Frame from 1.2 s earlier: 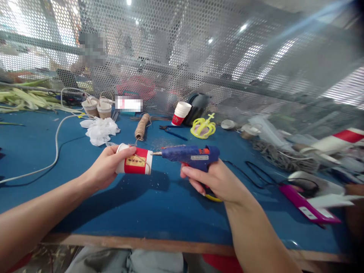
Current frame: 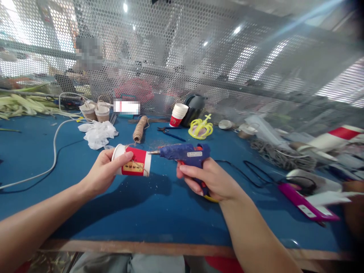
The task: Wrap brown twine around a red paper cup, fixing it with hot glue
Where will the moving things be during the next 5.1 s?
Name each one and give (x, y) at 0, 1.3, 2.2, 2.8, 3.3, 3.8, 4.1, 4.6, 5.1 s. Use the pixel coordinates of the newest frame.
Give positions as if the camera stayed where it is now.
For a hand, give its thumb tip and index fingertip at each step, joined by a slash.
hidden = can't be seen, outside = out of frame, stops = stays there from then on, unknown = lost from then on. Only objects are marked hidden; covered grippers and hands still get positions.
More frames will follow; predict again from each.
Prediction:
red and white paper cup: (134, 162) (134, 162) (132, 162) (133, 162) (134, 163) (133, 162) (135, 164) (135, 169) (137, 170)
blue hot glue gun: (187, 154) (191, 156) (189, 160) (190, 157) (192, 146) (185, 138) (181, 142) stops
brown twine strand: (135, 145) (135, 145) (134, 145) (135, 145) (135, 145) (134, 146) (133, 146) (133, 150) (146, 148)
left hand: (135, 153)/(136, 155) (136, 153)/(138, 156) (133, 149)/(133, 155) (134, 152)/(136, 156) (135, 154)/(135, 156) (136, 153)/(136, 157) (136, 156)/(138, 161) (140, 158)/(140, 168) (140, 154)/(139, 166)
right hand: (180, 167)/(181, 175) (182, 168)/(185, 171) (178, 173)/(182, 182) (180, 169)/(183, 177) (183, 157)/(181, 160) (181, 141)/(182, 147) (181, 142)/(183, 142) (136, 166)/(141, 167) (153, 156)/(151, 151)

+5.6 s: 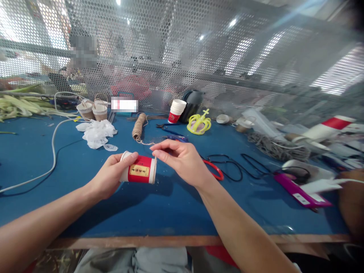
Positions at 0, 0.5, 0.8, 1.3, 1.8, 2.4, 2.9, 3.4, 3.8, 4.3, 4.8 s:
left hand: (141, 153)/(142, 164) (142, 153)/(142, 164) (142, 154)/(143, 164) (141, 154)/(142, 164) (141, 155)/(142, 163) (137, 151)/(138, 159) (136, 150)/(137, 159) (137, 152)/(142, 158) (134, 146)/(141, 159) (141, 158)/(144, 163) (140, 159)/(140, 164)
right hand: (155, 152)/(150, 151) (159, 152)/(152, 153) (159, 152)/(154, 152) (159, 154)/(153, 153) (159, 154)/(151, 153) (160, 156)/(150, 153) (156, 156)/(148, 153) (154, 156)/(148, 152) (161, 159)/(151, 155) stops

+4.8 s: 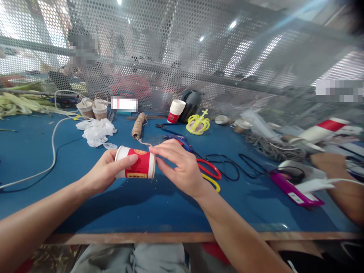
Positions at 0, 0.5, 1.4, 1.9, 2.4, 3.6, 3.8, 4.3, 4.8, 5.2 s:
red and white paper cup: (136, 164) (136, 166) (137, 158) (133, 165) (139, 168) (137, 167) (136, 165) (131, 157) stops
blue hot glue gun: (181, 140) (181, 140) (181, 140) (181, 140) (181, 140) (180, 140) (180, 131) (185, 145) (186, 151) (185, 153)
brown twine strand: (146, 144) (145, 147) (147, 142) (144, 148) (141, 155) (134, 146) (134, 145) (130, 142) stops
left hand: (139, 156)/(140, 161) (139, 151)/(142, 160) (136, 149)/(139, 152) (138, 153)/(141, 161) (145, 164)/(144, 168) (141, 156)/(139, 164) (141, 154)/(139, 162) (134, 148)/(134, 155) stops
right hand: (157, 158)/(148, 151) (156, 155)/(147, 152) (157, 152)/(150, 148) (153, 159)/(143, 156) (156, 156)/(146, 149) (181, 142)/(183, 141) (184, 141)/(184, 135) (177, 158)/(178, 161) (176, 162)/(186, 171) (176, 164)/(190, 175)

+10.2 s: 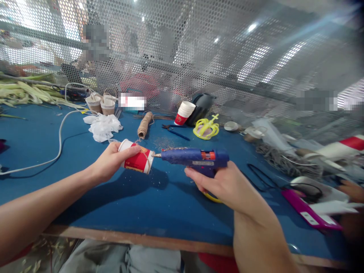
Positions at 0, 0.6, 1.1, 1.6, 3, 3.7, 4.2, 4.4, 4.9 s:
red and white paper cup: (138, 158) (138, 158) (138, 158) (137, 158) (138, 156) (136, 156) (141, 164) (142, 165) (142, 168)
blue hot glue gun: (197, 159) (197, 161) (198, 161) (197, 161) (194, 145) (188, 140) (194, 147) stops
brown twine strand: (137, 142) (137, 142) (137, 142) (138, 142) (137, 141) (137, 141) (144, 148) (145, 149) (156, 144)
left hand: (142, 149)/(139, 157) (141, 149)/(137, 160) (141, 149)/(137, 160) (141, 146)/(139, 155) (141, 147)/(138, 155) (141, 146)/(137, 155) (145, 152)/(143, 164) (146, 155)/(143, 166) (150, 157)/(145, 167)
right hand: (185, 170)/(201, 183) (185, 173)/(203, 187) (185, 171)/(202, 186) (185, 173)/(200, 185) (186, 155)/(189, 159) (186, 142)/(191, 150) (151, 157)/(150, 162) (155, 148)/(146, 161) (158, 152)/(159, 153)

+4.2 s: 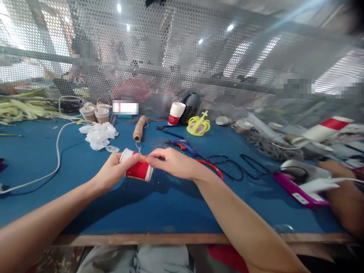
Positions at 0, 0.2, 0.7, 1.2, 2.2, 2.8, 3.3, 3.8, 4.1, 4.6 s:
brown twine strand: (139, 151) (140, 152) (150, 146) (151, 145) (150, 147) (149, 148) (149, 149) (149, 150) (149, 150) (145, 148)
right hand: (147, 159)/(146, 164) (149, 150)/(143, 163) (153, 154)/(154, 154) (155, 153)/(155, 153) (153, 155)/(154, 156) (152, 157)/(152, 157) (152, 158)/(153, 158) (151, 159)/(154, 159) (151, 159)/(155, 158) (160, 146)/(162, 157)

